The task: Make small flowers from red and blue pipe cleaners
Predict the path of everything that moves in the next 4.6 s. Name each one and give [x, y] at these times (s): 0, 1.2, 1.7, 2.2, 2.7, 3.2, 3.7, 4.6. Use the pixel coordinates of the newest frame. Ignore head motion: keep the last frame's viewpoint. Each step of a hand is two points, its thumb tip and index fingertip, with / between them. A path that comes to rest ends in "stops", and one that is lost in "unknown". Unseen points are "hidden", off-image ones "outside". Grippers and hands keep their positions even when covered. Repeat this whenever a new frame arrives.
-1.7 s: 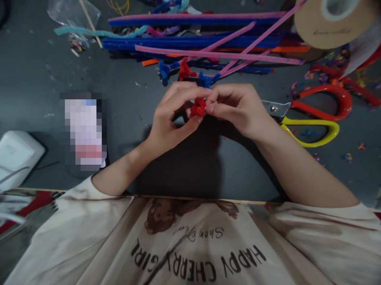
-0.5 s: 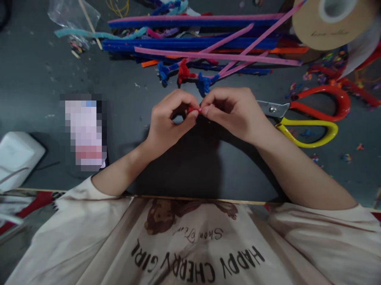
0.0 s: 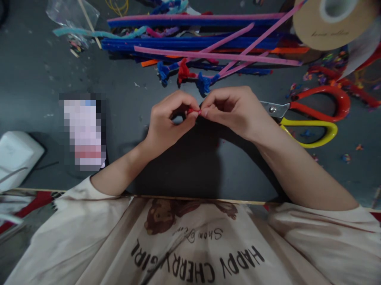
red pipe cleaner flower with pink stem: [195, 112] [196, 106] [199, 101] [197, 101] [195, 103] [195, 111] [194, 108] [198, 103]
left hand: [199, 113]/[197, 115] [199, 117]/[201, 93] [199, 111]/[200, 108] [199, 108]/[200, 110] [201, 113]/[195, 99] [197, 111]/[202, 110] [195, 110]/[203, 109] [197, 109]/[198, 108]
right hand: [200, 113]/[206, 120] [200, 108]/[205, 114] [201, 105]/[205, 111] [201, 107]/[201, 117] [203, 105]/[201, 111] [202, 110]/[203, 118] [198, 116]/[204, 115] [197, 111]/[205, 114]

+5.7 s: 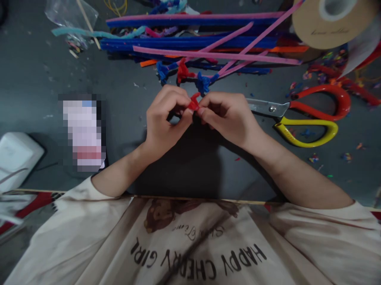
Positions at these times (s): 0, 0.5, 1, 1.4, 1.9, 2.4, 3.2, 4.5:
red pipe cleaner flower with pink stem: [194, 104] [195, 105] [195, 103] [192, 87] [162, 90] [175, 91] [170, 81] [170, 81]
left hand: [195, 107]/[192, 113] [195, 111]/[193, 115] [195, 107]/[192, 112] [194, 110]/[182, 74] [178, 94]/[152, 60] [205, 138]/[218, 124] [200, 127]/[208, 117] [190, 100]/[186, 91]
right hand: [197, 111]/[202, 118] [198, 112]/[203, 121] [199, 110]/[203, 119] [198, 99]/[203, 105] [208, 98]/[211, 104] [216, 81]/[219, 79] [202, 34]/[190, 33] unknown

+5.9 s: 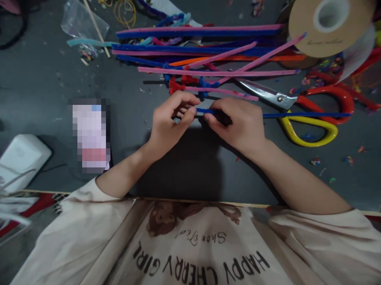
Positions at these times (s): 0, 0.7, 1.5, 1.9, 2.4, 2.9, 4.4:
blue pipe cleaner: [229, 113] [233, 110] [232, 109] [233, 108] [238, 105] [241, 105] [237, 102]
left hand: [195, 108]/[199, 106] [194, 103]/[203, 104] [199, 98]/[205, 104] [196, 97]/[202, 103] [208, 106]/[211, 103] [214, 113]/[224, 99] [210, 105]/[209, 105]
right hand: [206, 115]/[208, 112] [209, 113]/[209, 113] [213, 111]/[213, 111] [210, 108]/[212, 109] [213, 105]/[215, 110] [219, 103]/[219, 110] [195, 130]/[203, 107]

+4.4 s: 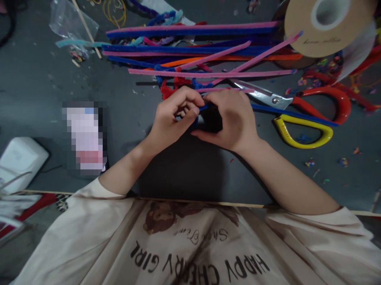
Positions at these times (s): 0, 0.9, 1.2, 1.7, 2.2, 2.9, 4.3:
left hand: [201, 109]/[201, 109] [198, 114]/[207, 104] [200, 114]/[204, 107] [197, 110]/[200, 108] [192, 112]/[199, 112] [194, 103]/[199, 108] [199, 109]/[187, 128]
right hand: [189, 132]/[197, 109] [204, 116]/[200, 110] [206, 114]/[201, 110] stops

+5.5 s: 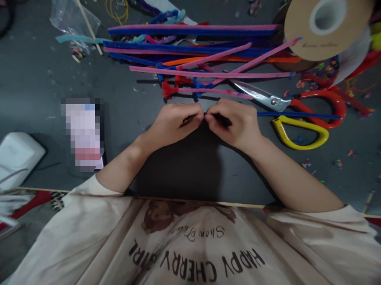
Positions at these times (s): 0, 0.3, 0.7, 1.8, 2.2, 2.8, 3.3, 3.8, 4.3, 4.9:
left hand: [201, 118]/[194, 127] [200, 116]/[194, 126] [201, 108]/[195, 120] [201, 117]/[194, 127] [203, 110]/[194, 121] [197, 114]/[192, 123] [201, 117]/[193, 127] [202, 109]/[195, 119] [204, 105]/[195, 115] [206, 110]/[197, 120]
right hand: [208, 116]/[206, 121] [209, 117]/[205, 118] [208, 116]/[204, 116] [206, 119]/[201, 118] [205, 118]/[203, 122] [205, 126]/[203, 129] [204, 118]/[203, 122] [202, 122]/[203, 126] [210, 117]/[204, 118] [212, 113]/[209, 116]

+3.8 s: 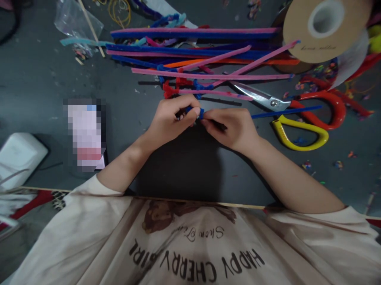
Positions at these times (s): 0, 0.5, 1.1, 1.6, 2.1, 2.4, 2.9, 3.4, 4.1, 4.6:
left hand: [203, 110]/[196, 120] [204, 106]/[195, 115] [206, 111]/[198, 121] [204, 118]/[198, 130] [203, 119]/[183, 130] [205, 109]/[195, 127] [213, 124]/[189, 138] [212, 125]/[204, 137] [215, 129]/[209, 135] [215, 126]/[197, 133]
right hand: [203, 122]/[204, 126] [211, 118]/[205, 119] [212, 114]/[209, 117] [210, 115]/[206, 120] [203, 124]/[211, 128] [206, 122]/[213, 127] [204, 126]/[211, 124] [214, 115]/[208, 112] [213, 115]/[215, 120] [214, 115]/[216, 121]

